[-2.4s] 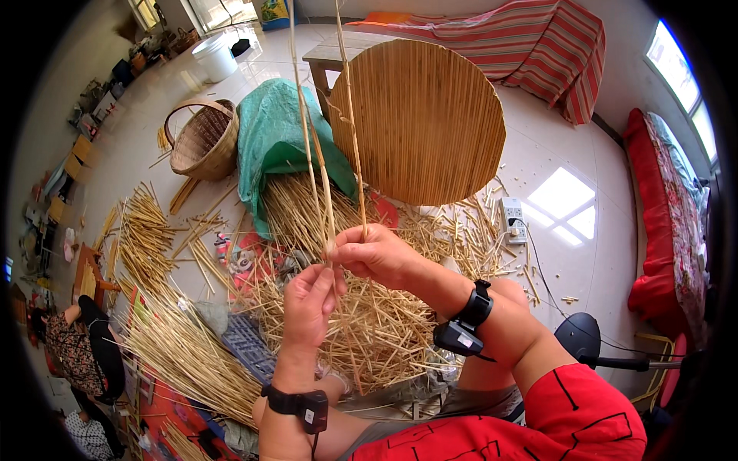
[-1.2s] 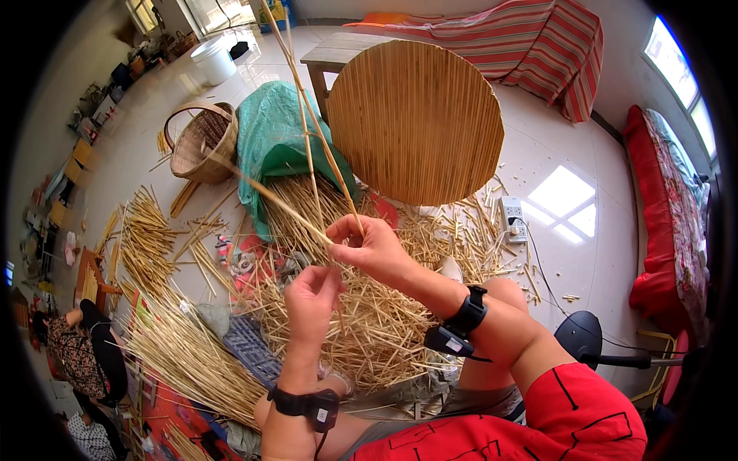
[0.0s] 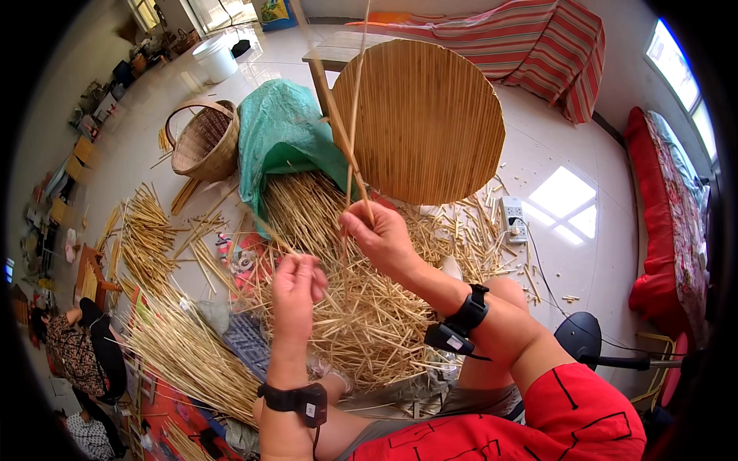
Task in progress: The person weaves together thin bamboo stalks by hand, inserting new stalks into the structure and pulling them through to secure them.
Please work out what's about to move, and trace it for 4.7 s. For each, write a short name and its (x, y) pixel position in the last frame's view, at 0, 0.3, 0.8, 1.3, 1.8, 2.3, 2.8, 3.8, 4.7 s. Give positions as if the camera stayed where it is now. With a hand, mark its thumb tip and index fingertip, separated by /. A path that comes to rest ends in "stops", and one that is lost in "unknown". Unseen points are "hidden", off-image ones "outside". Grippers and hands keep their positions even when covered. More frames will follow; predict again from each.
long bamboo stalk: (332, 113) (339, 127) (239, 181) (312, 128) (310, 117) (301, 120) (331, 120) (312, 116) (279, 118)
thin pale bamboo stalk: (353, 127) (339, 142) (260, 198) (322, 163) (325, 164) (329, 161) (321, 160) (318, 174) (321, 168)
left hand: (307, 261)/(318, 265) (346, 305)/(333, 302) (294, 255)/(300, 252) (337, 265)/(339, 267) (333, 265)/(329, 273) (339, 265)/(331, 276) (339, 267)/(340, 273) (335, 268)/(342, 271) (333, 264)/(337, 271)
right hand: (344, 217)/(347, 224) (346, 217)/(346, 224) (320, 281)/(325, 284) (337, 248)/(337, 250) (335, 252)/(334, 253) (338, 255)/(338, 254) (337, 253)/(336, 257) (338, 263)/(338, 266) (337, 261)/(337, 262)

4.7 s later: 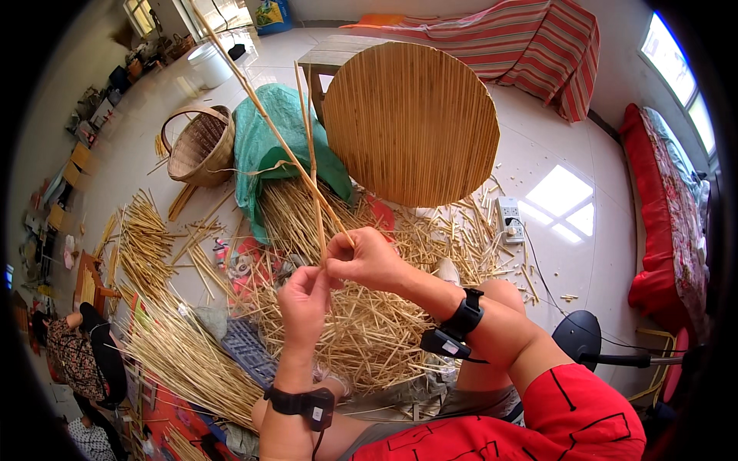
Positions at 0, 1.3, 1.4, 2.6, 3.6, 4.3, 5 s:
long bamboo stalk: (271, 124) (279, 124) (282, 127) (320, 119) (341, 136) (368, 83) (341, 122)
thin pale bamboo stalk: (314, 173) (314, 181) (314, 181) (300, 180) (334, 198) (351, 145) (327, 202)
left hand: (327, 269)/(331, 275) (326, 269)/(333, 276) (326, 270)/(334, 276) (322, 267)/(336, 278) (271, 263)/(281, 262) (356, 287)/(355, 290) (338, 273)/(338, 273)
right hand: (331, 266)/(331, 267) (332, 265)/(333, 267) (332, 265)/(333, 266) (325, 252)/(324, 257) (350, 239)/(351, 245) (349, 197)/(344, 193) (328, 251)/(327, 250)

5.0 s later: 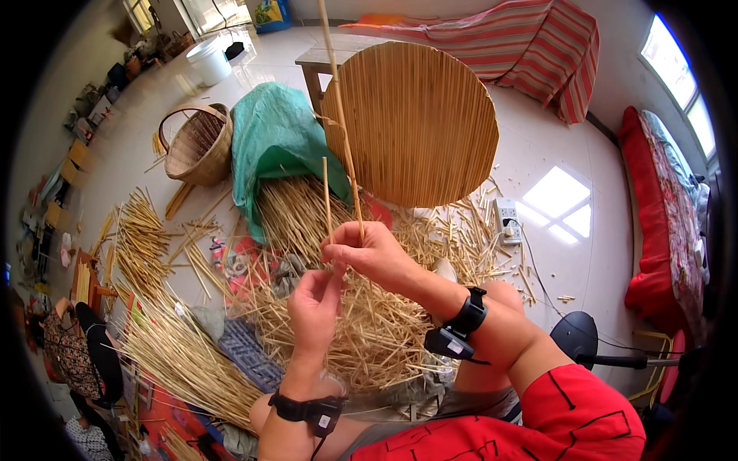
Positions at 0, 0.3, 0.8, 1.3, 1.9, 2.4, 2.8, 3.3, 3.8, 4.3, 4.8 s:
long bamboo stalk: (343, 121) (333, 124) (311, 130) (326, 129) (332, 128) (320, 126) (327, 130) (243, 232) (218, 224) (212, 223) (238, 186)
thin pale bamboo stalk: (327, 202) (314, 214) (322, 220) (322, 218) (331, 217) (315, 218) (303, 219) (219, 247) (232, 246) (227, 247) (235, 238)
left hand: (338, 273)/(338, 274) (330, 272)/(331, 274) (333, 277)/(332, 282) (329, 275)/(332, 282) (332, 275)/(339, 278) (332, 277)/(345, 284) (325, 278)/(343, 285) (260, 260)/(272, 266) (296, 265)/(298, 261) (284, 260)/(290, 257) (298, 262)/(301, 263)
right hand: (328, 252)/(327, 250) (327, 257)/(328, 260) (333, 263)/(336, 263) (329, 266)/(331, 263) (332, 265)/(333, 263) (333, 265)/(334, 262) (344, 241)/(347, 238) (333, 294)/(339, 294) (324, 295)/(326, 288) (317, 279)/(318, 282) (328, 297)/(326, 294)

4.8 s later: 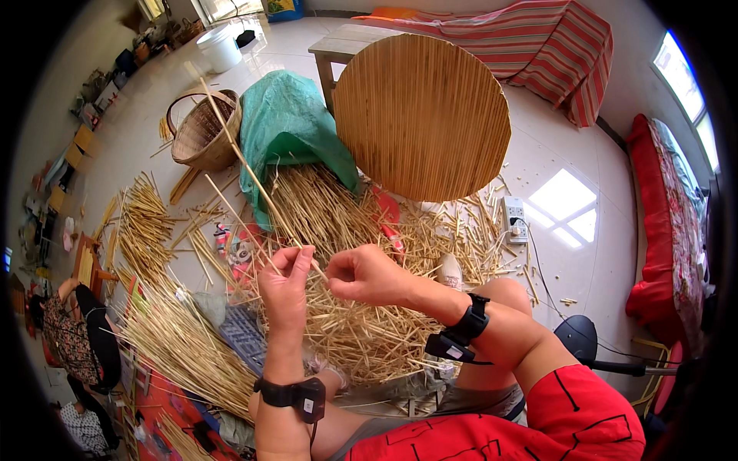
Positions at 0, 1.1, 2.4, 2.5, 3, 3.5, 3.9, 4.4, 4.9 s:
long bamboo stalk: (248, 169) (294, 158) (266, 171) (265, 175) (250, 173) (246, 177) (254, 165) (248, 167) (231, 181)
thin pale bamboo stalk: (242, 222) (260, 219) (258, 220) (260, 219) (237, 224) (229, 229) (245, 221) (241, 223) (227, 230)
left hand: (306, 249)/(309, 250) (324, 257)/(329, 254) (320, 255)/(323, 256) (320, 253)/(323, 254) (298, 246)/(298, 247) (296, 248)/(297, 239) (312, 251)/(310, 249) (305, 248)/(306, 241) (289, 245)/(295, 233)
right hand: (336, 286)/(333, 282) (336, 280)/(342, 285) (335, 273)/(338, 276) (335, 270)/(336, 276) (333, 294)/(333, 290) (328, 287)/(333, 291) (332, 288)/(332, 285) (329, 284)/(331, 286) (340, 270)/(339, 276)

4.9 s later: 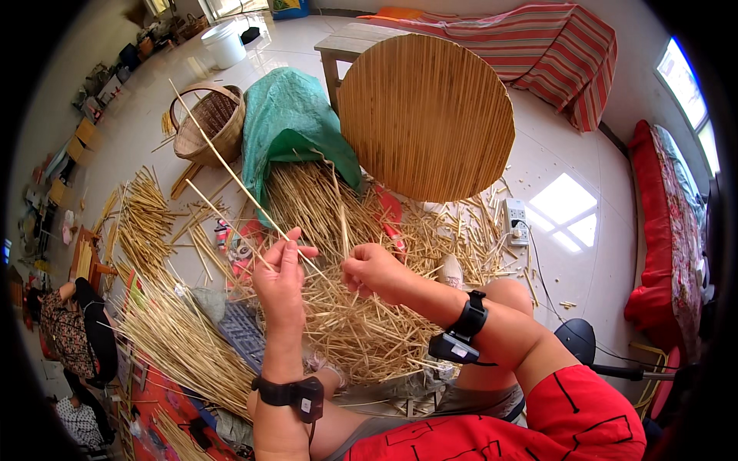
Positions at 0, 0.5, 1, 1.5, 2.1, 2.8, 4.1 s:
long bamboo stalk: (234, 175) (299, 138) (309, 154) (319, 146) (327, 150) (351, 154) (343, 150)
thin pale bamboo stalk: (229, 225) (294, 221) (279, 221) (289, 218) (293, 215) (291, 214) (282, 219)
left hand: (292, 241)/(297, 229) (350, 261)/(358, 256) (339, 254)/(345, 258) (345, 257)/(346, 264) (344, 257)/(345, 265) (349, 255)/(352, 258) (341, 255)/(346, 260)
right hand: (342, 268)/(341, 274) (341, 221)/(337, 223) (335, 242)/(335, 245) (345, 250)/(343, 251) (344, 246)/(343, 245) (348, 236)/(348, 241) (340, 247)/(342, 252)

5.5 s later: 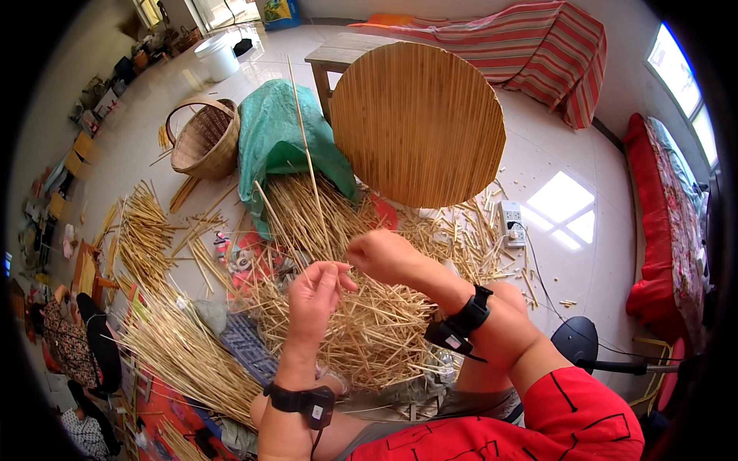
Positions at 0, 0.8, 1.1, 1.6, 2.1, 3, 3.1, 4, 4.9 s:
long bamboo stalk: (309, 159) (294, 211) (319, 212) (314, 211) (286, 226) (291, 195) (283, 202) (277, 233) (279, 232)
thin pale bamboo stalk: (283, 230) (256, 233) (278, 228) (273, 226) (231, 238) (215, 240) (217, 240) (243, 230) (250, 226)
left hand: (331, 266)/(347, 268) (316, 259)/(319, 256) (333, 266)/(339, 268) (326, 261)/(327, 258) (304, 260)/(305, 256) (290, 263)/(293, 258) (293, 262)/(294, 256) (306, 267)/(305, 264) (311, 267)/(310, 264)
right hand: (355, 262)/(356, 256) (335, 263)/(332, 260) (336, 254)/(336, 254) (332, 255)/(335, 250) (321, 275)/(324, 267) (318, 251)/(318, 250) (315, 259)/(316, 256) (317, 277)/(320, 270) (322, 272)/(323, 268)

